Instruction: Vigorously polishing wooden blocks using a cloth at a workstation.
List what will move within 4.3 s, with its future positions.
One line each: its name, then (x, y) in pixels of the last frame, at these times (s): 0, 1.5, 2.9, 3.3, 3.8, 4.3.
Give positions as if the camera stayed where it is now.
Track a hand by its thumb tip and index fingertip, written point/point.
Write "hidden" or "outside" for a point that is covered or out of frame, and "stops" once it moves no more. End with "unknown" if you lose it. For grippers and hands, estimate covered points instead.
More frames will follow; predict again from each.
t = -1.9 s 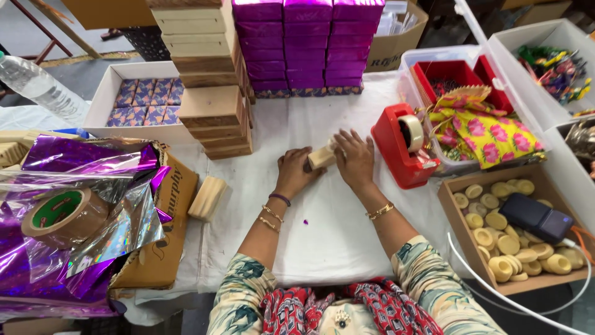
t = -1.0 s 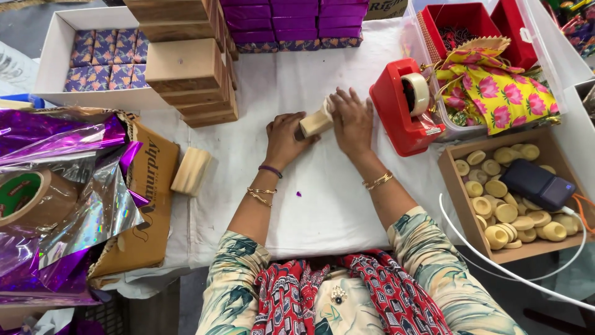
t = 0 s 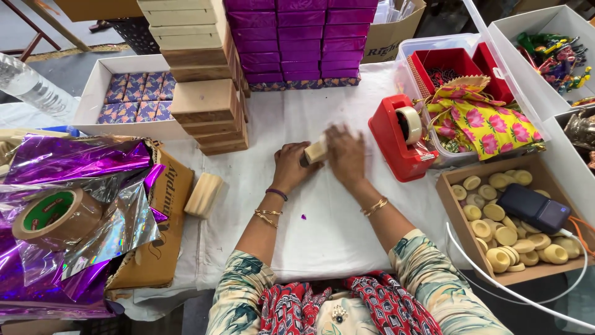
small white polishing cloth: (325, 140) (308, 153) (319, 144) (307, 158) (337, 134) (328, 141)
left hand: (322, 166)/(309, 145) (320, 167)/(311, 146) (318, 163)/(313, 144) (317, 165)/(306, 141) (321, 170)/(311, 150) (327, 174)/(306, 125)
right hand: (328, 143)/(326, 131) (319, 153)/(314, 137) (326, 143)/(325, 133) (316, 156)/(311, 146) (338, 139)/(334, 125) (324, 148)/(325, 134)

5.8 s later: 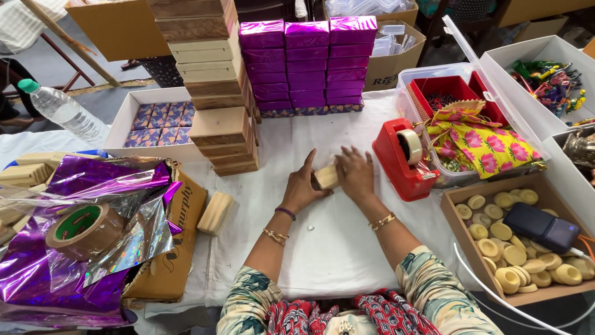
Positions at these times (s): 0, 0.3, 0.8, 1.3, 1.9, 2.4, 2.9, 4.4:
small white polishing cloth: (336, 162) (331, 165) (324, 170) (317, 175) (318, 176) (318, 176) hidden hidden
left hand: (332, 195)/(313, 148) (326, 190)/(313, 147) (324, 189)/(311, 147) (325, 190)/(311, 147) (326, 190)/(314, 149) (330, 191)/(312, 149) (325, 188)/(315, 149) (323, 189)/(313, 149)
right hand: (336, 163)/(335, 157) (321, 178)/(316, 167) (319, 178)/(316, 167) (320, 178)/(318, 161) (319, 178)/(317, 167) (324, 174)/(320, 165) (319, 177)/(317, 166) (320, 180)/(317, 169)

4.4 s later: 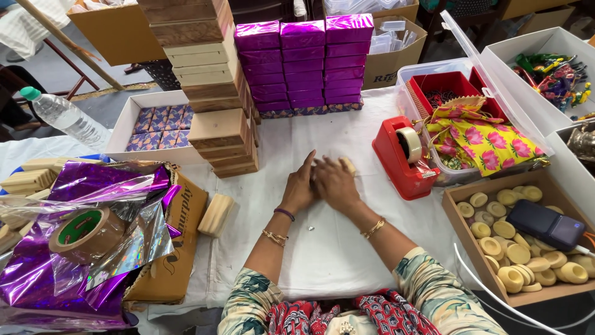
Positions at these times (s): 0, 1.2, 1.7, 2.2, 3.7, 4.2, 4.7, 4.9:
small pale wooden block: (337, 169) (327, 175) (322, 178) (320, 178) hidden (323, 177) stops
small white polishing cloth: hidden (332, 159) (320, 166) hidden (319, 170) (318, 168) stops
right hand: (320, 178)/(316, 168) (333, 163)/(330, 154) (324, 171)/(321, 161) (326, 170)/(322, 159) (327, 170)/(324, 158) (326, 170)/(322, 157) (326, 168)/(324, 154) (323, 170)/(319, 158)

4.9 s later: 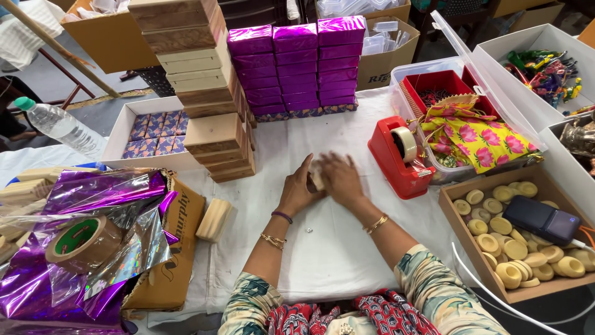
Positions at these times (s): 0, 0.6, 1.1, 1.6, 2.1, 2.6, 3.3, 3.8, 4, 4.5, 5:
small pale wooden block: (320, 179) (323, 179) (322, 180) (326, 177) (331, 174) (336, 171) (336, 172) (335, 172) (323, 180) stops
small white polishing cloth: (316, 168) (317, 168) (318, 169) (316, 172) (316, 173) hidden hidden hidden (320, 168) (330, 161) (329, 163)
left hand: (329, 194)/(310, 153) (328, 196)/(311, 153) (327, 194)/(312, 154) (325, 193)/(312, 153) (325, 193)/(312, 155) (321, 190)/(315, 157) (318, 190)/(314, 156) (320, 192)/(315, 158) (328, 196)/(315, 158) stops
right hand: (321, 173)/(317, 162) (328, 171)/(325, 159) (325, 175)/(321, 161) (319, 179)/(315, 165) (319, 179)/(316, 165) (317, 180)/(315, 166) (314, 185)/(311, 170) (316, 183)/(314, 169) (324, 175)/(324, 161) (329, 170)/(328, 156) (328, 172)/(328, 158)

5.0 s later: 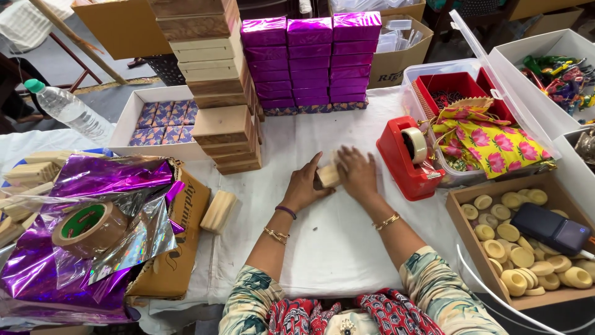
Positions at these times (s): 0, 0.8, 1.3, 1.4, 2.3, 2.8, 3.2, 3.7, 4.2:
small pale wooden block: (330, 175) (343, 169) (342, 169) (329, 174) (336, 170) (340, 168) (334, 169) (327, 171) (326, 172)
small white polishing cloth: (337, 158) hidden hidden hidden hidden hidden hidden (341, 156) (324, 159)
left hand: (334, 193)/(320, 151) (323, 186)/(321, 151) (326, 187)/(320, 151) (332, 192)/(320, 152) (328, 187)/(320, 150) (326, 189)/(318, 149) (325, 185)/(317, 148) (329, 182)/(314, 162) (333, 183)/(318, 145)
right hand: (335, 167)/(335, 154) (320, 180)/(319, 165) (321, 178)/(320, 164) (333, 168)/(333, 155) (323, 176)/(321, 161) (320, 176)/(318, 162) (325, 173)/(324, 158) (339, 156)/(341, 147) (331, 164)/(330, 150)

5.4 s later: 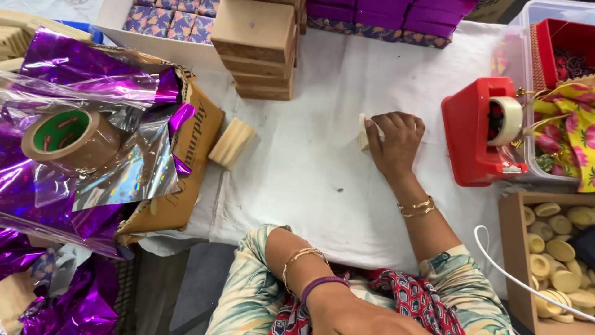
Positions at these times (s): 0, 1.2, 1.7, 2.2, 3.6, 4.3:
small white polishing cloth: (363, 124) (373, 116) (383, 113) (384, 113) (371, 116) hidden
left hand: outside (359, 166)/(354, 117) (369, 152)/(361, 120) (372, 151)/(368, 132) (372, 151)/(365, 135) (370, 151)/(366, 129)
right hand: (367, 120)/(370, 123) (374, 115)/(383, 97) (384, 115)/(386, 100) (384, 115)/(386, 106) (375, 121)/(375, 108) (376, 125)/(371, 107)

